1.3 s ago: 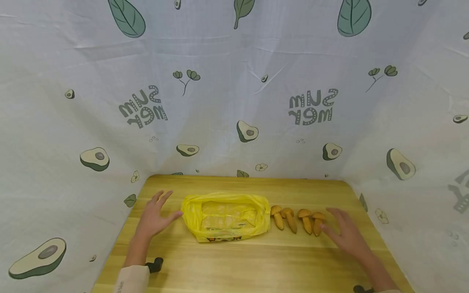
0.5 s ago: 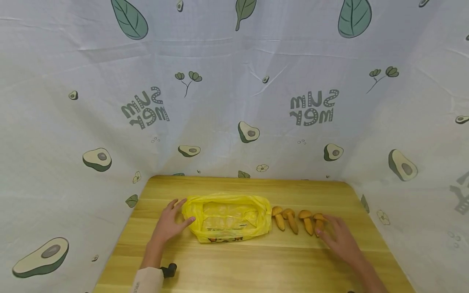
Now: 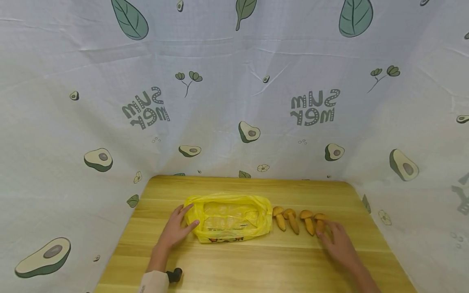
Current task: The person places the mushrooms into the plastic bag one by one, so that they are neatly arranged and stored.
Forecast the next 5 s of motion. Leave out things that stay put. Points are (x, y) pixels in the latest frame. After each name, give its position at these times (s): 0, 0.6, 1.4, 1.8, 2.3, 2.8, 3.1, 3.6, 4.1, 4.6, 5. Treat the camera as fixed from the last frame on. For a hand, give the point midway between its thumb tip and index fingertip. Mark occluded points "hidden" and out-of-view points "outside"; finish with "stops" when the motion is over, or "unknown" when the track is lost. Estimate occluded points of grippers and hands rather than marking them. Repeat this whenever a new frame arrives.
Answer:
orange-yellow mushroom: (320, 224) (320, 224) (320, 223) (320, 223) (320, 224) (320, 222) (318, 220) (310, 216) (301, 211) (287, 209) (276, 208)
right hand: (331, 228) (330, 229) (331, 227) (330, 228) (331, 229) (330, 226) (327, 223) (321, 221) (312, 217) (298, 214) (287, 213)

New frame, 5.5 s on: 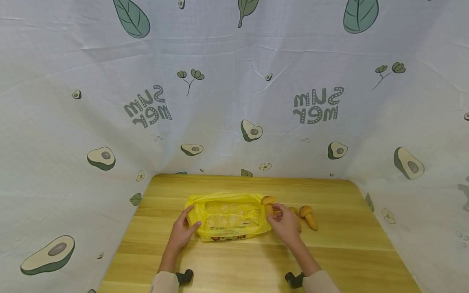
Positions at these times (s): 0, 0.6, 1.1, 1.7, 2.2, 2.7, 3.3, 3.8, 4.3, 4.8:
orange-yellow mushroom: (269, 206) (259, 206) (247, 208) (231, 211) (222, 211) (217, 213) (211, 215) stops
right hand: (279, 212) (268, 212) (257, 213) (239, 216) (230, 216) (224, 219) (219, 221) (223, 220) (233, 219) (248, 215)

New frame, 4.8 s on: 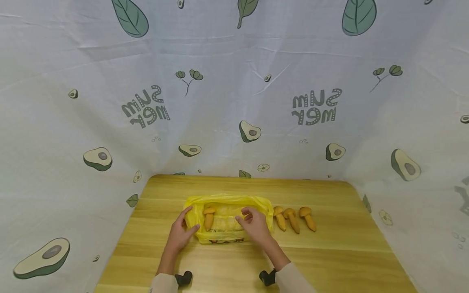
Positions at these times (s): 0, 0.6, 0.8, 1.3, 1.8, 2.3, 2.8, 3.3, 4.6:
orange-yellow mushroom: (308, 217) (308, 217) (308, 217) (308, 217) (308, 217) (308, 217) (308, 217) (307, 217) (298, 212)
right hand: (247, 217) (276, 212) (291, 211) (313, 212) (321, 215) (321, 219) (319, 220) (318, 223) (307, 216)

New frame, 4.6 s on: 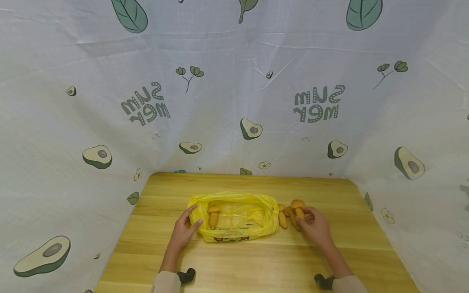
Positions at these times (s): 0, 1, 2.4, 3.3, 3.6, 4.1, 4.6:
orange-yellow mushroom: (299, 210) (283, 206) (255, 206) (242, 209) (239, 210) (235, 213) (231, 213)
right hand: (309, 214) (292, 211) (263, 212) (250, 214) (247, 216) (242, 217) (238, 218)

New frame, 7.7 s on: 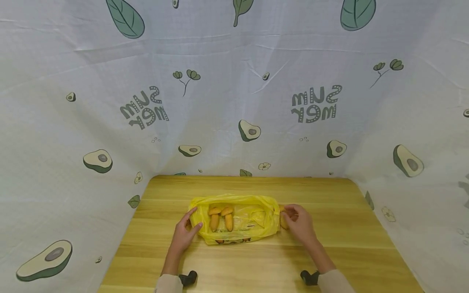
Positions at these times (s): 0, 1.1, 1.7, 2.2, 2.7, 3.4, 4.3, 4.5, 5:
right hand: (293, 213) (310, 216) (312, 219) (306, 220) (305, 222) (308, 223) (309, 221) (308, 221) (303, 215)

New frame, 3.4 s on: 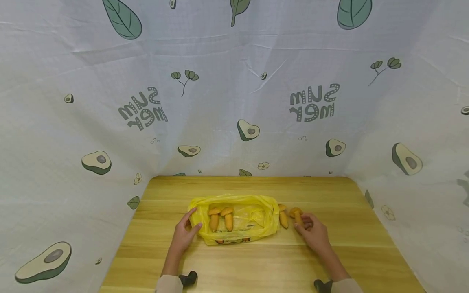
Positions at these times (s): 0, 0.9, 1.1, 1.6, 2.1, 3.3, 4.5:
orange-yellow mushroom: (298, 216) (299, 215) (298, 213) (293, 208) (283, 205) (259, 208) (242, 213)
right hand: (308, 222) (309, 220) (307, 220) (302, 214) (293, 211) (266, 212) (249, 216)

